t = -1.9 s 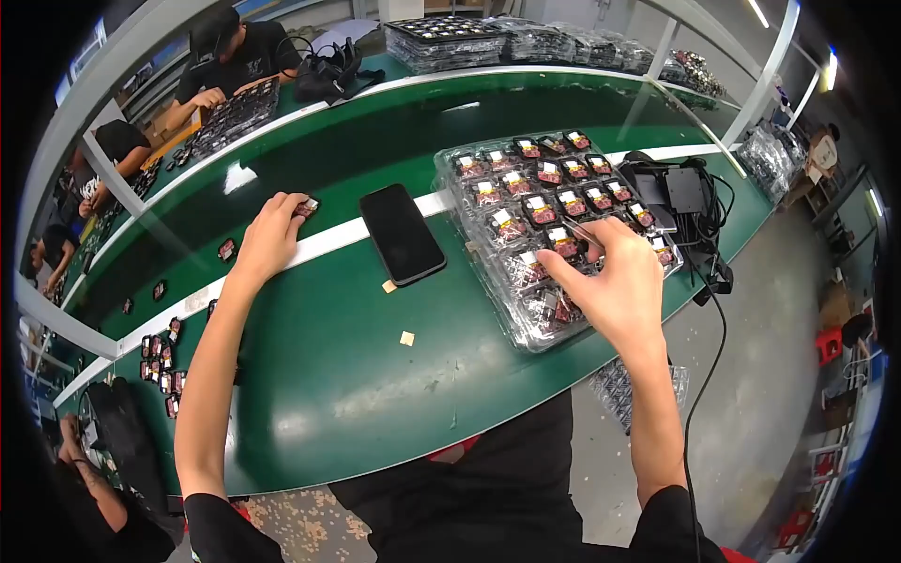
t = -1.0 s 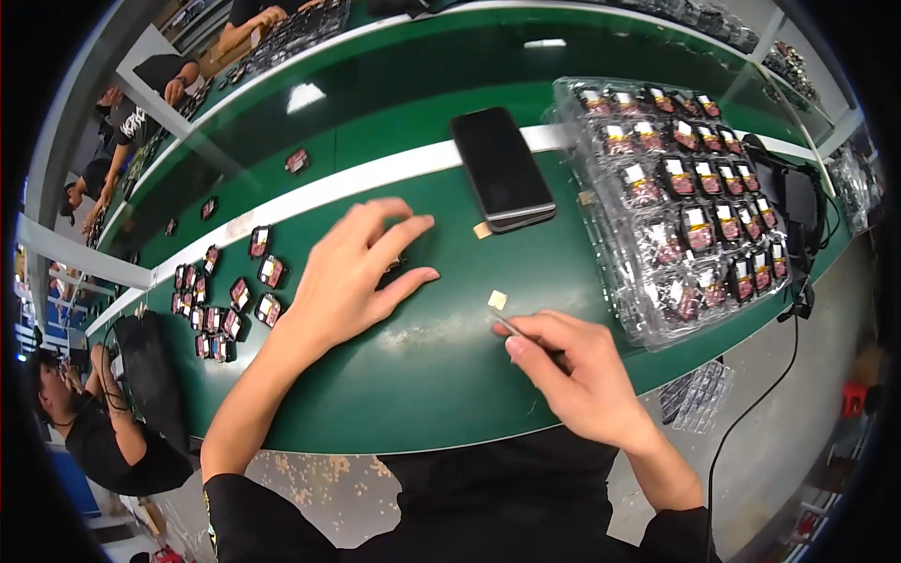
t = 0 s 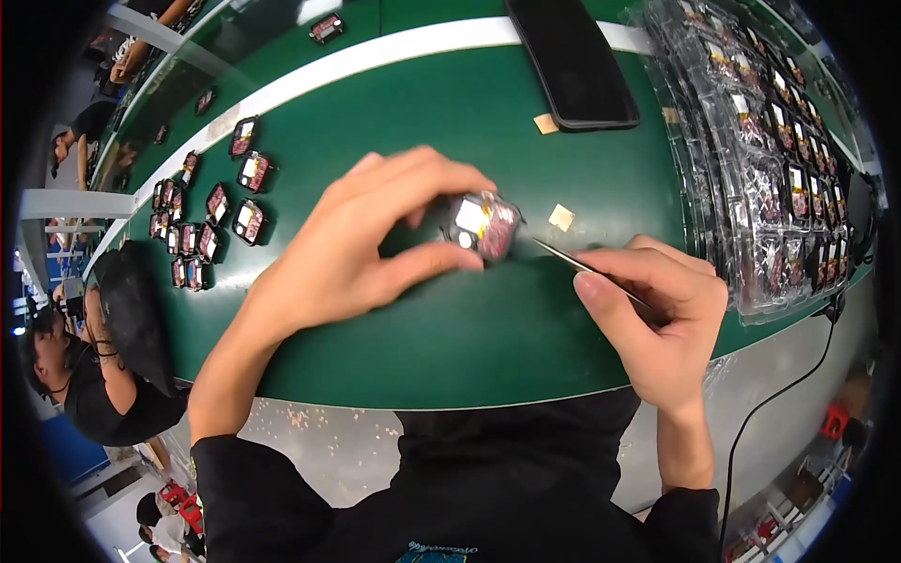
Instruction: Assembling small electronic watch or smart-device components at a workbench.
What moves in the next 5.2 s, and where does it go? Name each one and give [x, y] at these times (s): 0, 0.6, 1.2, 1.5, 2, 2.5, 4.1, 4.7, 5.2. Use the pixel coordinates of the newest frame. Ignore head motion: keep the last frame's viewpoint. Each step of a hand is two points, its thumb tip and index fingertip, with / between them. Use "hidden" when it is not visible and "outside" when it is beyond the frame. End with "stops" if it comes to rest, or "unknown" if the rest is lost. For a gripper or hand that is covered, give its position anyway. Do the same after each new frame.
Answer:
metal tweezers: [594, 274] [568, 278] [555, 270] [572, 284] [568, 289] [568, 293] [812, 340] [587, 293] [581, 300]
black watch case with red circuit board: [483, 227] [492, 264] [493, 262] [485, 273] [482, 276] [482, 276] [804, 268] stops
black watch case with red circuit board: [327, 28] hidden hidden hidden hidden hidden [491, 208] [477, 225] [477, 225]
black watch case with red circuit board: [206, 100] [206, 100] [206, 100] [206, 100] [206, 100] [206, 100] [206, 100] [290, 91] [313, 200]
black watch case with red circuit board: [160, 134] [160, 134] [160, 134] [160, 134] [160, 134] [160, 134] [160, 134] [160, 134] [230, 84]
left hand: [463, 273]/[479, 201] [474, 321]/[490, 225] [475, 322]/[484, 225] [460, 335]/[479, 233] [466, 343]/[477, 243] [459, 328]/[479, 242] [454, 242]/[516, 163] [318, 75]/[321, 46] [249, 84]/[244, 77]
right hand: [580, 276]/[578, 256] [564, 278]/[554, 256] [563, 277]/[555, 246] [564, 286]/[555, 260] [559, 292]/[547, 266] [562, 289]/[551, 269] [784, 301]/[816, 280] [558, 292]/[570, 268] [552, 296]/[562, 277]

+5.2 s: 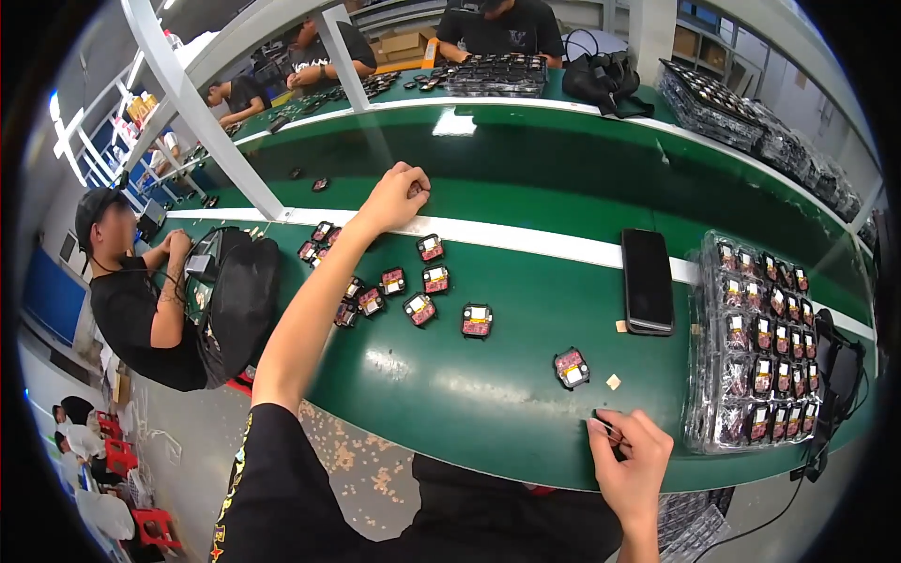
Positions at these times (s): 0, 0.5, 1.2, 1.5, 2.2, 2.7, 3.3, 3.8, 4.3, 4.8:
metal tweezers: [610, 434] [612, 433] [615, 429] [616, 432] [636, 414] [619, 423] [609, 417] [602, 409] [604, 415] [606, 423]
black watch case with red circuit board: [570, 369] [570, 369] [570, 369] [570, 369] [570, 369] [569, 387] [571, 394] [572, 391] [564, 396] [563, 398]
black watch case with red circuit board: [415, 187] [431, 218] stops
black watch case with red circuit board: [320, 184] [320, 184] [330, 205] hidden hidden hidden hidden hidden hidden hidden
left hand: [428, 197]/[424, 188] [387, 203]/[385, 180] [340, 208]/[340, 203] [371, 226]/[374, 211] [534, 412]/[571, 365] [537, 410]/[570, 367] [541, 427]/[570, 377] [544, 423]/[569, 373] [533, 433]/[561, 377] [534, 434]/[561, 383]
right hand: [593, 428]/[602, 417] [596, 426]/[602, 417] [599, 421]/[604, 414] [601, 423]/[607, 412] [627, 409]/[633, 385] [612, 418]/[616, 406] [603, 415]/[603, 405] [602, 418]/[605, 395] [600, 420]/[601, 403] [603, 425]/[602, 409]

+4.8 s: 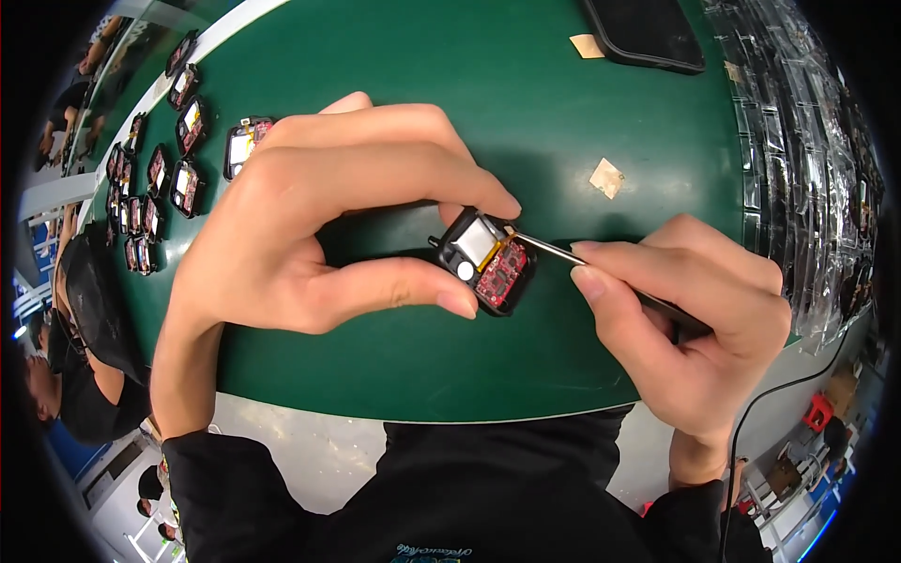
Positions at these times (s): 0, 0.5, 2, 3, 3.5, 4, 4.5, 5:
metal tweezers: [605, 279] [600, 283] [638, 312] [645, 284] [661, 277] [672, 278] [626, 268] [616, 260]
black watch case with red circuit board: [486, 260] [482, 269] [470, 241] hidden hidden hidden hidden hidden
black watch case with red circuit board: hidden hidden hidden outside outside [492, 174] [503, 243] [506, 240]
left hand: [451, 347]/[478, 206] [457, 350]/[471, 223] [448, 285]/[474, 198] outside [316, 19]/outside [461, 227]/[473, 86] [473, 306]/[516, 195] [473, 307]/[509, 185]
right hand: [599, 279]/[590, 251] [588, 278]/[582, 250] [613, 314]/[629, 284] [622, 286]/[631, 254] [639, 269]/[649, 245] [646, 273]/[663, 241] [605, 266]/[614, 252] [598, 254]/[598, 240]

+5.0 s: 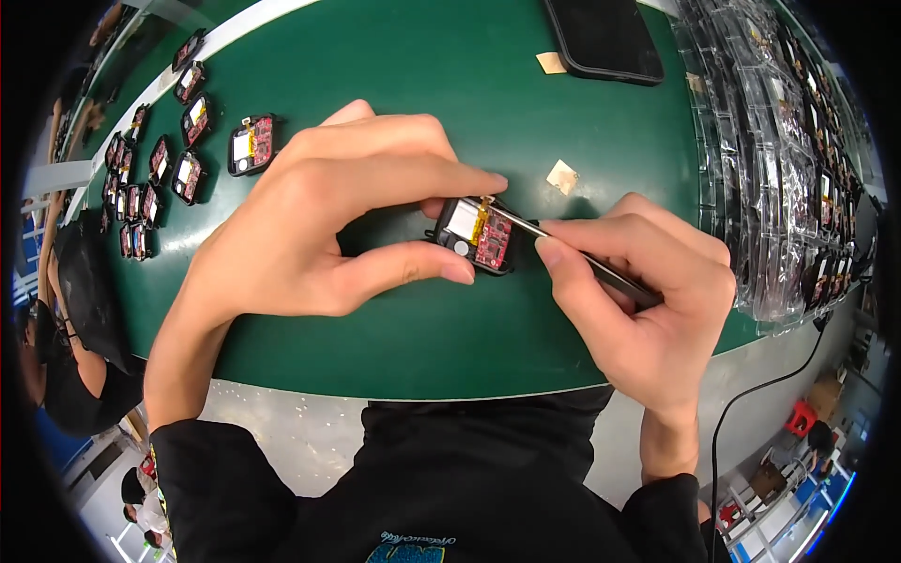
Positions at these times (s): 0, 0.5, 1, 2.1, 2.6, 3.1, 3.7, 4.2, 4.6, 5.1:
metal tweezers: [573, 252] [583, 251] [559, 249] [571, 267] [588, 270] [595, 249] [592, 246] [583, 241] [610, 243] [614, 244]
black watch case with red circuit board: [474, 234] [474, 227] [472, 227] [465, 242] [452, 240] [440, 173] [774, 7] stops
black watch case with red circuit board: hidden hidden hidden hidden hidden [126, 54] [126, 54] [149, 43] [204, 57] [460, 184]
left hand: [444, 293]/[478, 186] [444, 288]/[475, 178] [443, 285]/[465, 188] [440, 302]/[460, 208] [427, 289]/[459, 206] [433, 227]/[450, 133] unknown
right hand: [557, 247]/[556, 234] [571, 247]/[573, 226] [559, 250]/[551, 220] [554, 263]/[547, 240] [565, 256]/[569, 235] [576, 241]/[584, 217] [577, 237]/[579, 213] [565, 236]/[572, 211] [590, 240]/[595, 221] [590, 236]/[601, 208]

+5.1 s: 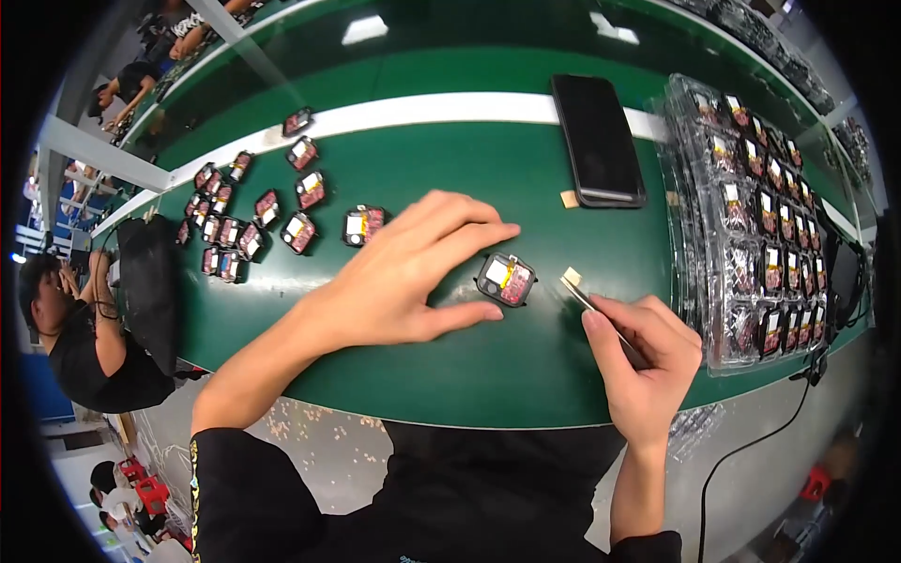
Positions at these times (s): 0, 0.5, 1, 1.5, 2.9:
metal tweezers: [605, 322] [580, 343] [578, 338] [570, 333] [597, 334]
black watch case with red circuit board: [505, 279] [512, 320] [510, 318] [506, 318] [506, 327]
left hand: [481, 308]/[516, 240] [491, 360]/[521, 292] [495, 363]/[513, 281] [484, 366]/[503, 288] [490, 359]/[518, 295]
right hand: [589, 317]/[597, 298] [568, 339]/[570, 325] [572, 335]/[570, 316] [563, 334]/[562, 313] [583, 328]/[589, 311]

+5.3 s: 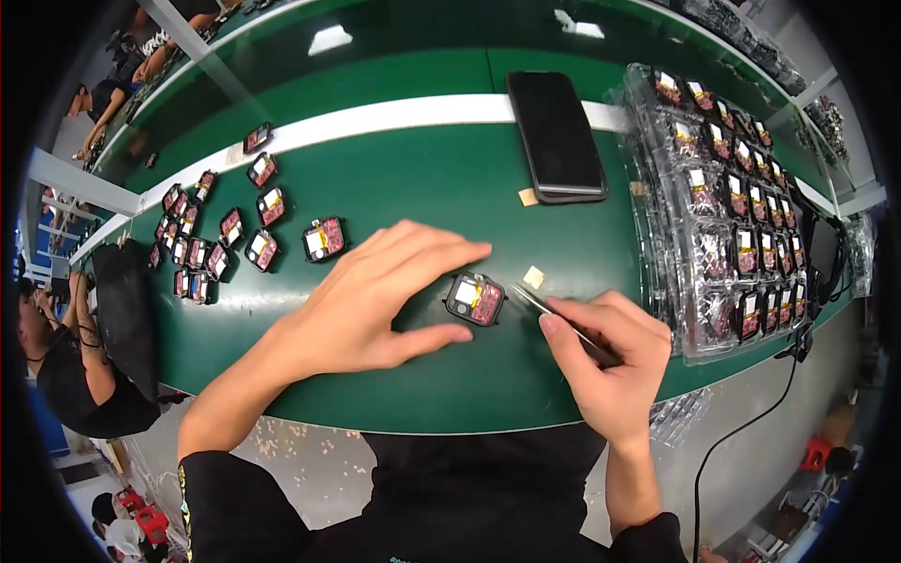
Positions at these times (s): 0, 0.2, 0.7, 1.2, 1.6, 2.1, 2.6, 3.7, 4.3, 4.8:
metal tweezers: [566, 327] [556, 327] [544, 332] [538, 334] [543, 336] [542, 340] [539, 347] [547, 323] [554, 329] [574, 318]
black watch case with red circuit board: [256, 138] [256, 138] [256, 138] [256, 138] [256, 138] [256, 138] [256, 138] [256, 138] [260, 133] [460, 279]
black watch case with red circuit board: [476, 298] [476, 301] [477, 321] [477, 318] [470, 325] [470, 328] [465, 332] [690, 131] stops
left hand: [453, 324]/[488, 258] [456, 332]/[481, 273] [460, 363]/[481, 287] [462, 363]/[475, 287] [447, 367]/[465, 292] [449, 376]/[463, 298] [446, 377]/[464, 306] [656, 123]/[694, 93] [275, 140]/[262, 124] [438, 312]/[487, 236]
right hand: [549, 317]/[556, 297] [544, 326]/[547, 306] [538, 333]/[534, 316] [534, 334]/[529, 307] [538, 338]/[531, 318] [536, 343]/[528, 324] [533, 345]/[525, 327] [534, 319]/[536, 302] [538, 325]/[543, 307] [558, 312]/[565, 292]

